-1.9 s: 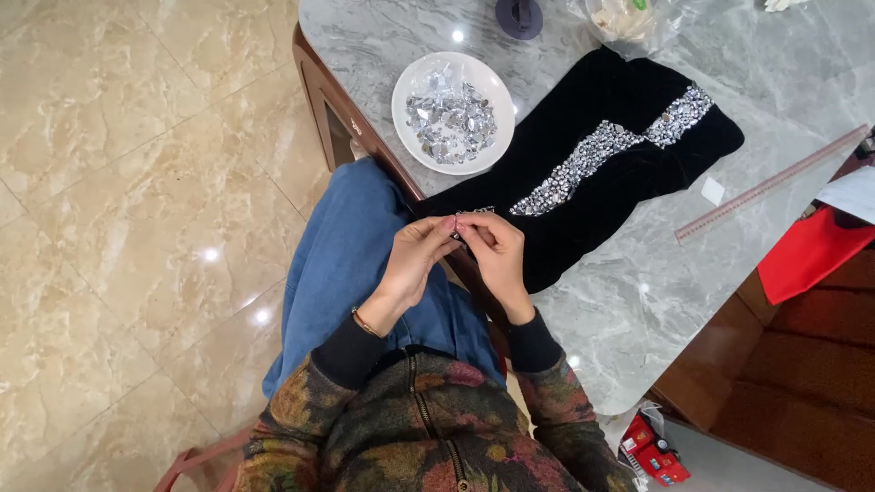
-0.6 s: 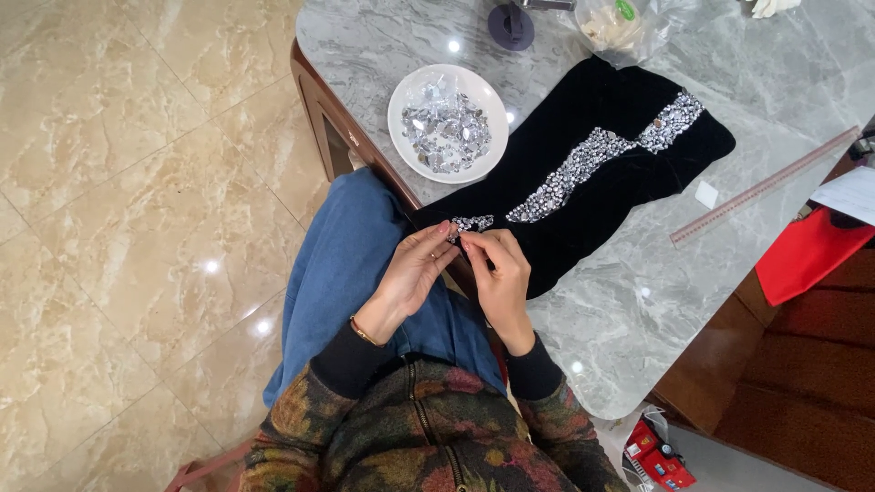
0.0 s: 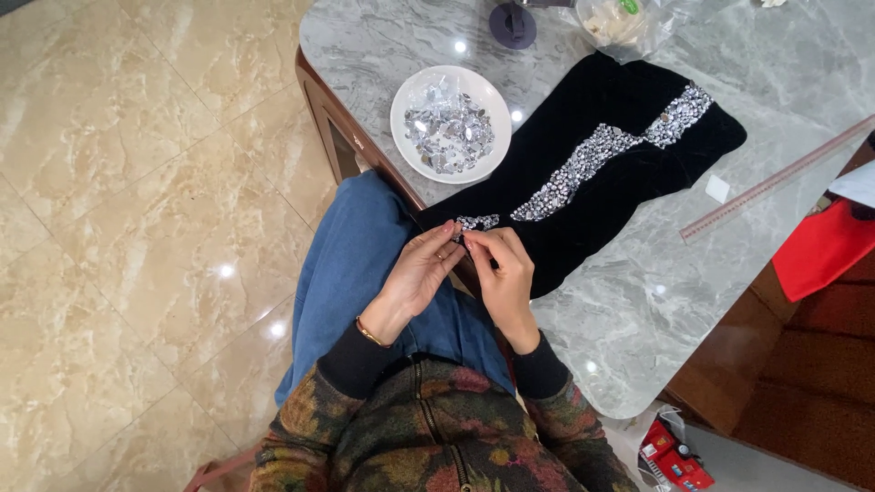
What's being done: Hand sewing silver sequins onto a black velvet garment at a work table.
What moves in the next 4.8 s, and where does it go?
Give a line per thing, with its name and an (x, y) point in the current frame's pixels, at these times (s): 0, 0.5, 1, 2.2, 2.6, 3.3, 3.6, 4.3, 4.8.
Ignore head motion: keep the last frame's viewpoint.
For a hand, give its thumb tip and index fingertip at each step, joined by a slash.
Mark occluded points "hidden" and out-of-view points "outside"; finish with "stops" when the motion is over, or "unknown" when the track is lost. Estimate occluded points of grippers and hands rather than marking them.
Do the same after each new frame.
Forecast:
left hand: (454, 224)/(460, 222) (452, 221)/(459, 223) (459, 228)/(468, 224) (452, 224)/(455, 223) (443, 220)/(445, 218) (452, 223)/(450, 218) (453, 224)/(446, 215) (453, 228)/(440, 212) (445, 221)/(438, 212)
right hand: (471, 239)/(464, 234) (471, 236)/(469, 219) (470, 232)/(460, 219) (619, 229)/(607, 230) outside/(841, 293) (462, 229)/(466, 228) (467, 229)/(469, 230) (469, 226)/(469, 226) (486, 224)/(483, 209)

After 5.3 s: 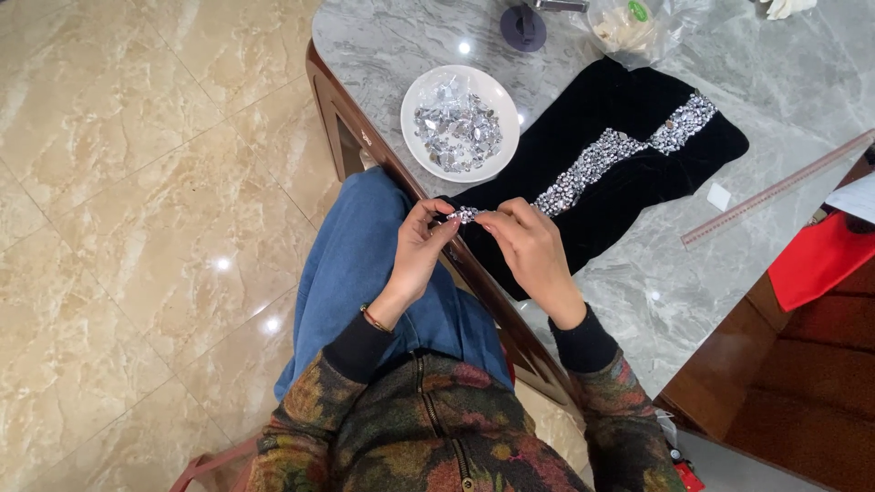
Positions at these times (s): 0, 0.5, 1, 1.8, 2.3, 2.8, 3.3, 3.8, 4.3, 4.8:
left hand: (455, 219)/(449, 210) (457, 222)/(447, 211) (457, 222)/(448, 211) (457, 218)/(450, 212) (465, 225)/(441, 213) (475, 229)/(464, 245) (485, 222)/(473, 230) (485, 213)/(466, 235) (488, 204)/(472, 228) (473, 206)/(471, 221)
right hand: (489, 219)/(479, 220) (486, 219)/(478, 221) (484, 218)/(477, 220) (470, 222)/(468, 212) (464, 242)/(463, 239) (489, 245)/(481, 242) (470, 253)/(469, 243) (484, 248)/(479, 248) (584, 279)/(581, 280) (682, 281)/(674, 278)

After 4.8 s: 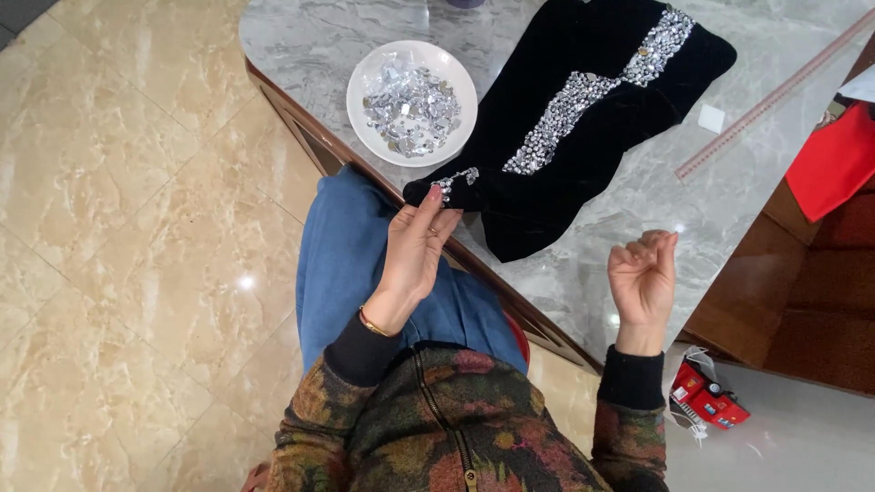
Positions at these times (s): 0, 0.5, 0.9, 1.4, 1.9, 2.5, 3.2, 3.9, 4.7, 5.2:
black velvet garment with silver sequins: (561, 120) (562, 126) (560, 127) (557, 128) (556, 127) (556, 128) (556, 128) (551, 131) stops
left hand: (435, 194)/(436, 210) (445, 204)/(432, 224) (440, 202)/(443, 213) (440, 200)/(439, 215) (437, 198)/(435, 218) (439, 203)/(437, 220) (441, 206)/(443, 220) (448, 206)/(442, 229) stops
right hand: (672, 235)/(664, 233) (727, 174)/(722, 174) (484, 224)/(499, 214) (496, 225)/(498, 223) (468, 238)/(484, 230) (484, 218)/(482, 215) (537, 212)/(536, 204) (463, 213)/(459, 198) (468, 215)/(451, 206) (461, 219)/(458, 212)

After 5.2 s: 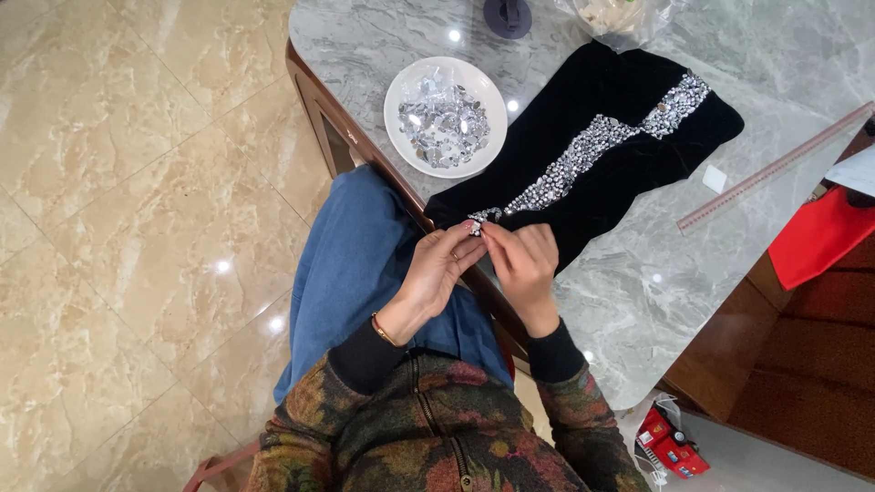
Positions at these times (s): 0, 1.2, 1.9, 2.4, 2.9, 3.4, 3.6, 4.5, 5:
black velvet garment with silver sequins: (577, 160) (579, 159) (578, 160) (580, 157) (585, 164) (581, 164) (588, 161) (600, 147) (602, 157)
left hand: (473, 219)/(459, 241) (471, 221)/(455, 246) (471, 228)/(468, 236) (473, 238)/(476, 256) (500, 232)/(474, 276) (484, 231)/(493, 256) (473, 244)/(482, 249) (470, 228)/(465, 233) (469, 233)/(468, 233)
right hand: (485, 232)/(483, 225) (475, 247)/(477, 238) (486, 224)/(479, 210) (543, 227)/(533, 223) (488, 263)/(507, 254) (524, 246)/(523, 223) (640, 196)/(636, 182) (510, 243)/(508, 234) (496, 236)/(488, 227)

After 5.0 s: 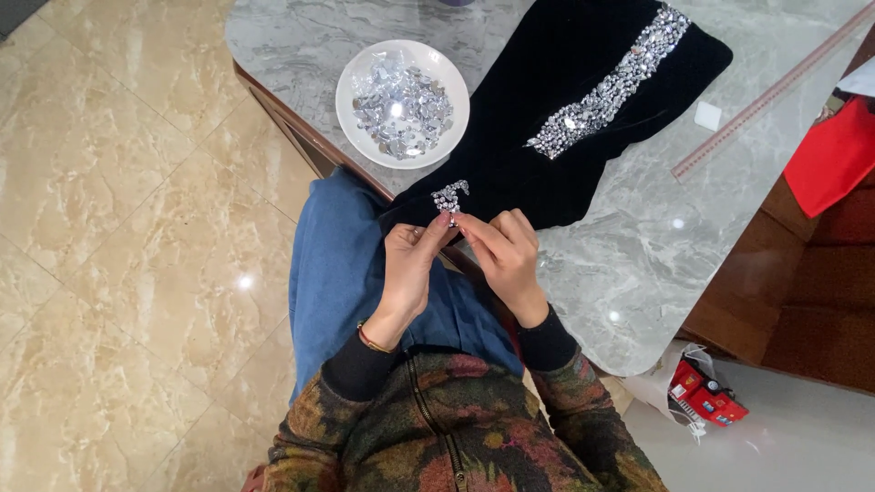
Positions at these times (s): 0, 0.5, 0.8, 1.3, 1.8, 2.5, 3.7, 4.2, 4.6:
right hand: (466, 222)/(455, 215) (461, 223)/(455, 210) (460, 228)/(451, 212) (448, 245)/(446, 218) (482, 246)/(477, 225) (456, 231)/(454, 227) (467, 224)/(461, 228) stops

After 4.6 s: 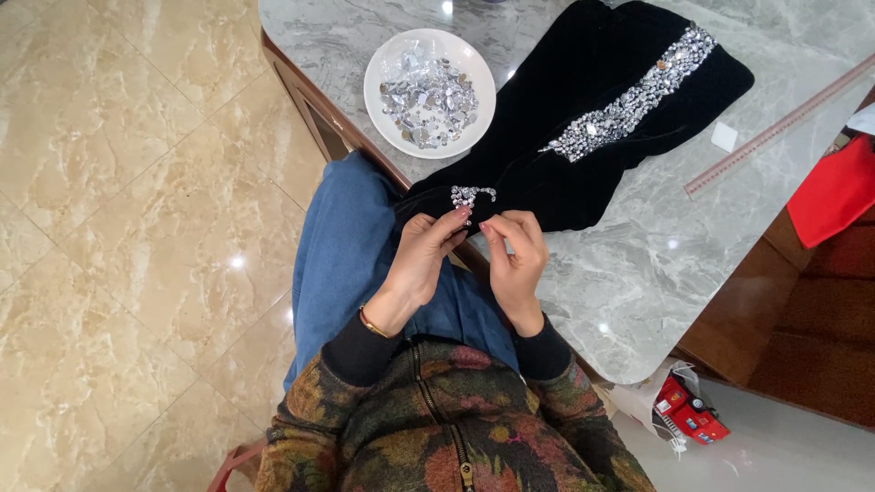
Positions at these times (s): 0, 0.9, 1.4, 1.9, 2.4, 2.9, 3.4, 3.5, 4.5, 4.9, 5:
left hand: (474, 206)/(456, 222) (473, 211)/(459, 225) (477, 211)/(460, 225) (480, 214)/(472, 219) (463, 222)/(458, 217) (460, 220)/(453, 221) (453, 210)/(444, 214) (453, 211)/(442, 216) (444, 203)/(429, 215) (437, 193)/(430, 210) (441, 195)/(432, 210)
right hand: (487, 219)/(482, 220) (483, 220)/(481, 215) (496, 220)/(509, 206) (499, 218)/(514, 214) (486, 215)/(492, 209) (522, 200)/(516, 209) (491, 213)/(495, 197) (463, 218)/(465, 200) (501, 197)/(491, 181) (460, 216)/(471, 195) (455, 215)/(468, 191)

